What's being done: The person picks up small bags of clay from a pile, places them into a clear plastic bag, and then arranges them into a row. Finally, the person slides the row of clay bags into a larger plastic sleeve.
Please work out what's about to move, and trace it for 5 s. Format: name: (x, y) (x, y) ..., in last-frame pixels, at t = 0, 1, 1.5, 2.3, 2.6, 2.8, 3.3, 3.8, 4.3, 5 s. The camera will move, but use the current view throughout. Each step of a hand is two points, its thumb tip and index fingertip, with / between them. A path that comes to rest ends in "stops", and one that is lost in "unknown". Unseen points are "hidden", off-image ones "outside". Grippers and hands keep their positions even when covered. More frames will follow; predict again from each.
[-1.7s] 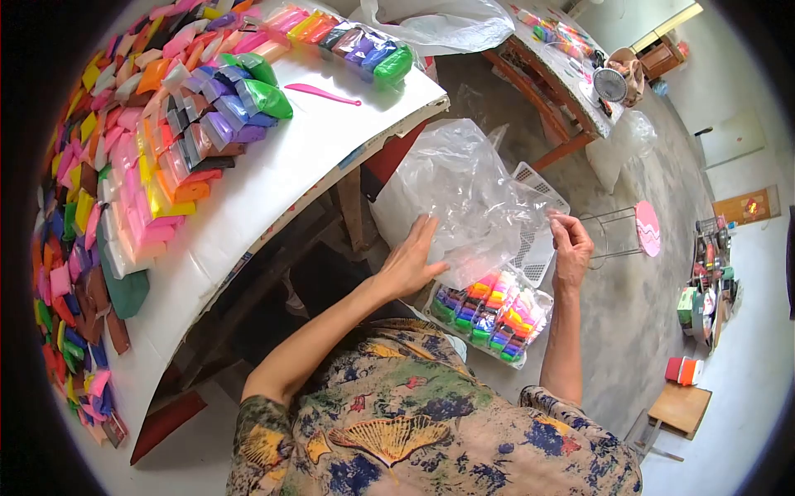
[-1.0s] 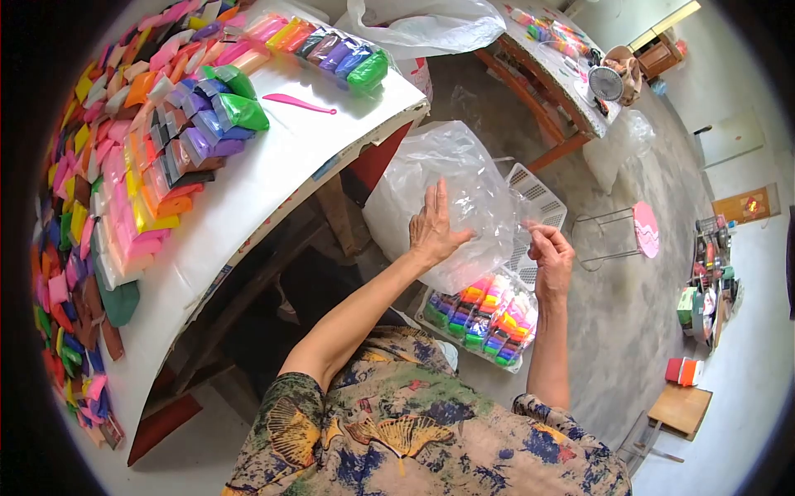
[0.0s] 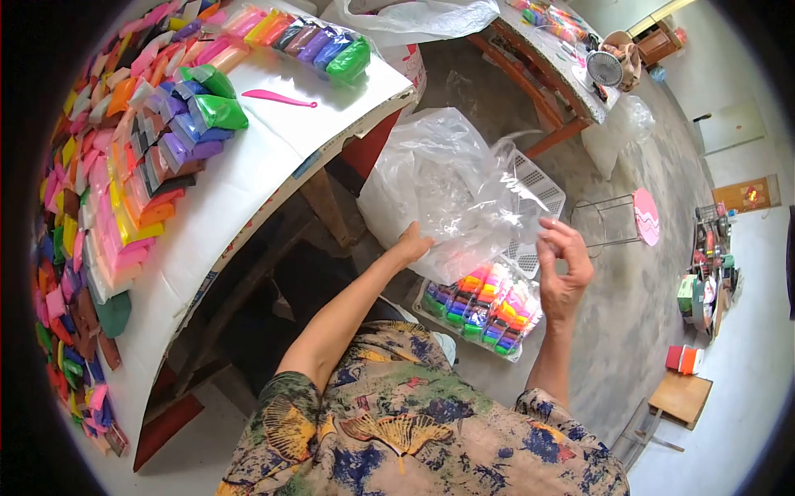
clear plastic sleeve: (503, 211) (425, 253) (453, 222) (460, 194) (426, 250) (418, 263) (424, 266) (428, 268) (423, 283) (358, 320)
left hand: (433, 236)/(419, 224) (417, 234)/(411, 213) (403, 247)/(399, 242) (398, 261)/(391, 254) (393, 264)/(377, 227) (371, 247)/(384, 222) (386, 261)/(397, 218) (375, 289)/(408, 238) (331, 253)/(418, 257) (384, 454)/(377, 467)
right hand: (540, 242)/(543, 233) (463, 301)/(463, 277) (456, 281)/(475, 253) (482, 253)/(481, 241) (478, 250)/(463, 250) (471, 258)/(457, 256) (478, 262)/(460, 246) (518, 241)/(506, 230) (511, 274)/(513, 235) (551, 215)/(536, 190)

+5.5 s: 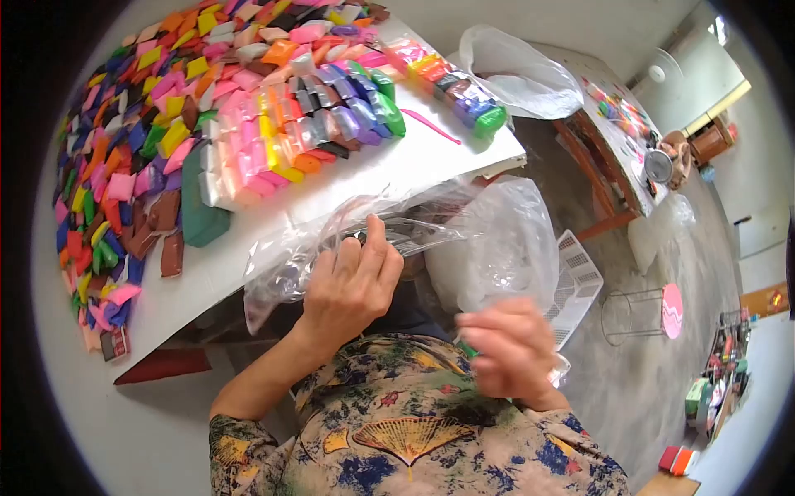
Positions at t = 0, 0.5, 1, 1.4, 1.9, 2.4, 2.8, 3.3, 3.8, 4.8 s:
clear plastic sleeve: (354, 248) (351, 260) (402, 244) (321, 241) (306, 248) (308, 246) (325, 245) (323, 246) (304, 262) (305, 257)
left hand: (376, 251)/(374, 249) (375, 282)/(380, 261) (387, 318)/(355, 254) (258, 275)/(238, 231) (223, 246)/(197, 218) (294, 293)/(275, 272) (305, 258)/(283, 223) (305, 254)/(269, 222) (264, 257)/(221, 241) (291, 268)/(281, 224)
right hand: (458, 350)/(467, 332) (402, 281)/(399, 250) (414, 227)/(398, 207) (311, 260)/(309, 216) (300, 261)/(289, 220) (295, 262)/(284, 219) (315, 252)/(314, 204) (338, 231)/(353, 184) (352, 219)/(377, 176) (347, 224)/(366, 182)

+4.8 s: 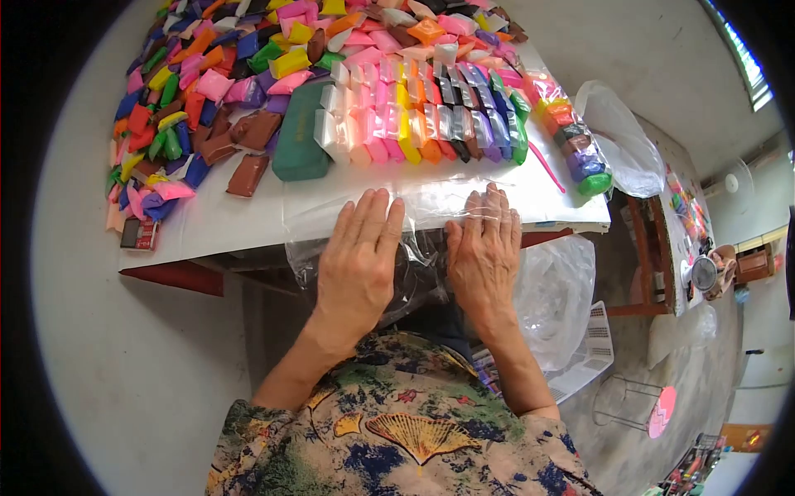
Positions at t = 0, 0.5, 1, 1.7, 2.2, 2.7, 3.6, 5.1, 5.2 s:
clear plastic sleeve: (400, 238) (400, 234) (400, 239) (400, 242) (395, 241) (391, 234) stops
blue and green clay packets: (511, 139) (511, 139) (511, 139) (511, 139) (511, 139) (511, 139) (513, 133) (505, 197) (503, 189)
left hand: (384, 244)/(395, 198) (372, 238)/(356, 184) (362, 230)/(345, 186) (410, 242)/(417, 190) (448, 232)/(458, 191) (453, 227)/(464, 194) (468, 220)/(479, 182) (458, 217)/(473, 185) (457, 220)/(472, 186)
right hand: (449, 224)/(481, 193) (430, 232)/(464, 192) (453, 221)/(491, 191) (451, 221)/(478, 188) (466, 231)/(484, 203) (504, 228)/(516, 208) (514, 136)/(536, 135) (495, 220)/(529, 204) (492, 205)/(525, 194)

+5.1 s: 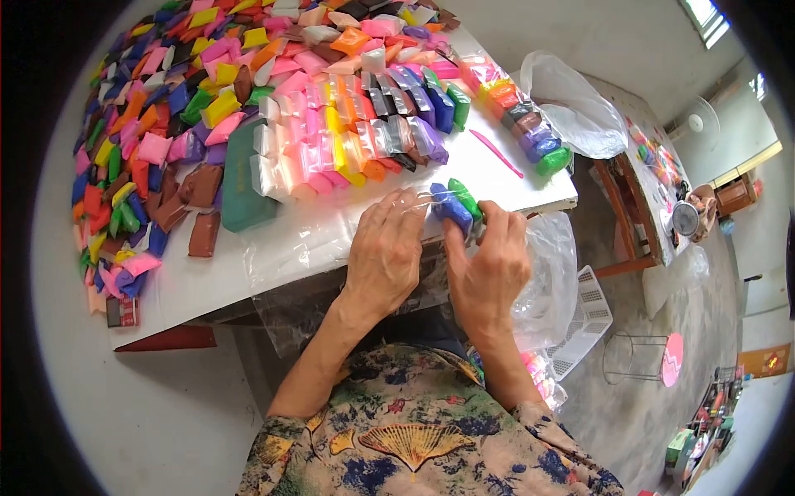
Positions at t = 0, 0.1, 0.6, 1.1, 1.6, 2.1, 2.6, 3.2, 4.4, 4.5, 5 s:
clear plastic sleeve: (348, 263) (348, 264) (349, 264) (341, 257) stops
blue and green clay packets: (456, 203) (452, 195) (454, 193) (451, 185) stops
brown and purple clay packets: (425, 141) (425, 141) (425, 141) (425, 141) (425, 141) (413, 130) (409, 129) (420, 128) (435, 220) (426, 212) (414, 190)
left hand: (413, 233)/(421, 197) (414, 235)/(422, 197) (418, 235)/(427, 195) (435, 232)/(440, 200) (429, 239)/(440, 199) (429, 238)/(437, 195) (429, 240)/(436, 197) (428, 237)/(437, 194) (405, 235)/(407, 205) (404, 234)/(404, 212) (400, 228)/(403, 197)
right hand: (452, 228)/(483, 204) (446, 213)/(477, 195) (445, 215)/(476, 208) (467, 223)/(500, 199) (413, 143)/(443, 134) (419, 142)/(439, 141) (391, 135)/(430, 147) (427, 138)/(449, 134) (445, 241)/(469, 211) (436, 230)/(460, 208) (430, 225)/(448, 210)

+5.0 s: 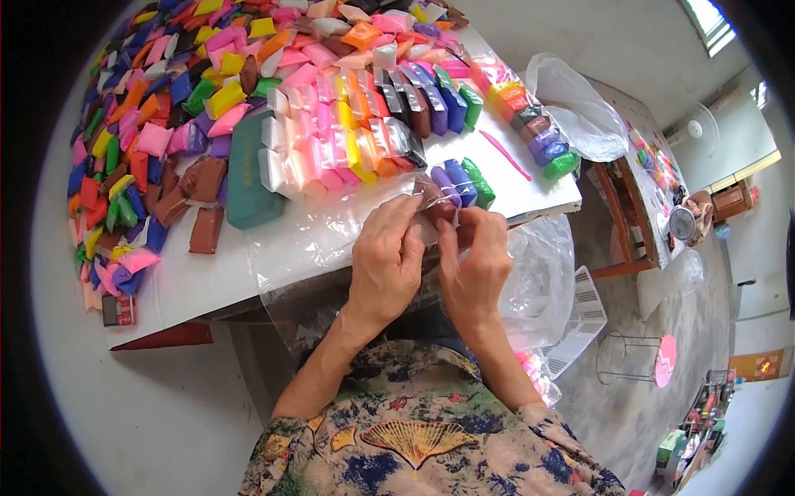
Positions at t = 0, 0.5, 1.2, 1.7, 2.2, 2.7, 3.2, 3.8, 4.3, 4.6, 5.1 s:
clear plastic sleeve: (348, 260) (345, 255) (336, 259) (334, 261) (334, 267) (340, 268) (338, 264) (334, 262) stops
red and black clay packets: (401, 145) (401, 145) (402, 134) (470, 155) (439, 230) (425, 227) (413, 203) (387, 226) stops
left hand: (414, 229)/(417, 197) (417, 225)/(416, 193) (419, 235)/(423, 201) (405, 239)/(410, 183) (403, 239)/(414, 181) (387, 239)/(392, 182) (385, 235)/(389, 200) (386, 235)/(387, 188) (392, 241)/(393, 193) (391, 240)/(391, 192) (392, 234)/(387, 185)
right hand: (442, 226)/(462, 212) (442, 231)/(460, 220) (397, 139)/(421, 142) (466, 170)/(498, 154) (442, 250)/(465, 226) (431, 248)/(453, 222) (418, 230)/(436, 220) (427, 224)/(445, 214) (322, 156)/(382, 152) (321, 156)/(382, 157) (356, 143)/(389, 143)

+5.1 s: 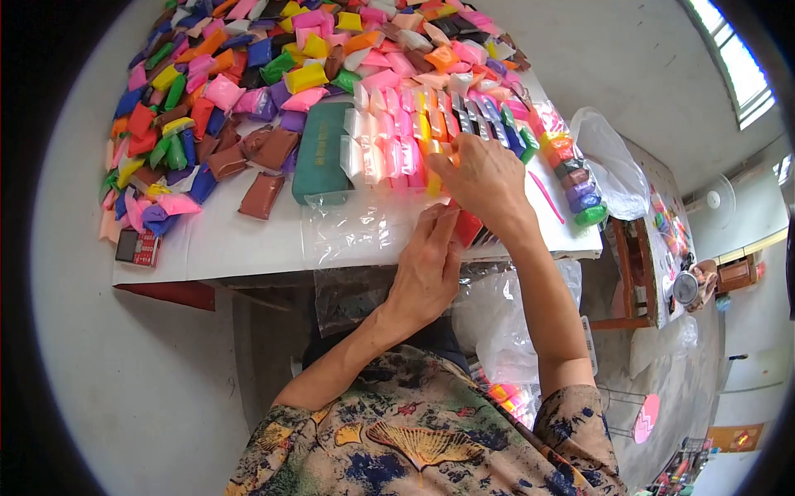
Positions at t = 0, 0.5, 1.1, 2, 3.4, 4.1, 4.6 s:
yellow and orange clay packets: (437, 169) (451, 155) (464, 245) (450, 218) (445, 199) stops
pink clay packets: (406, 164) (406, 164) (406, 164) (406, 164) (411, 156) (446, 230) (441, 237)
left hand: (449, 243)/(456, 199) (445, 243)/(454, 200) (451, 248)/(453, 211) (425, 245)/(424, 217) (431, 251)/(435, 216) (424, 251)/(432, 200) (404, 246)/(413, 192)
right hand: (434, 155)/(459, 163) (451, 149)/(473, 138) (474, 250)/(490, 228) (446, 243)/(478, 218) (406, 166)/(433, 171) (446, 240)/(460, 220) (445, 255)/(472, 229)

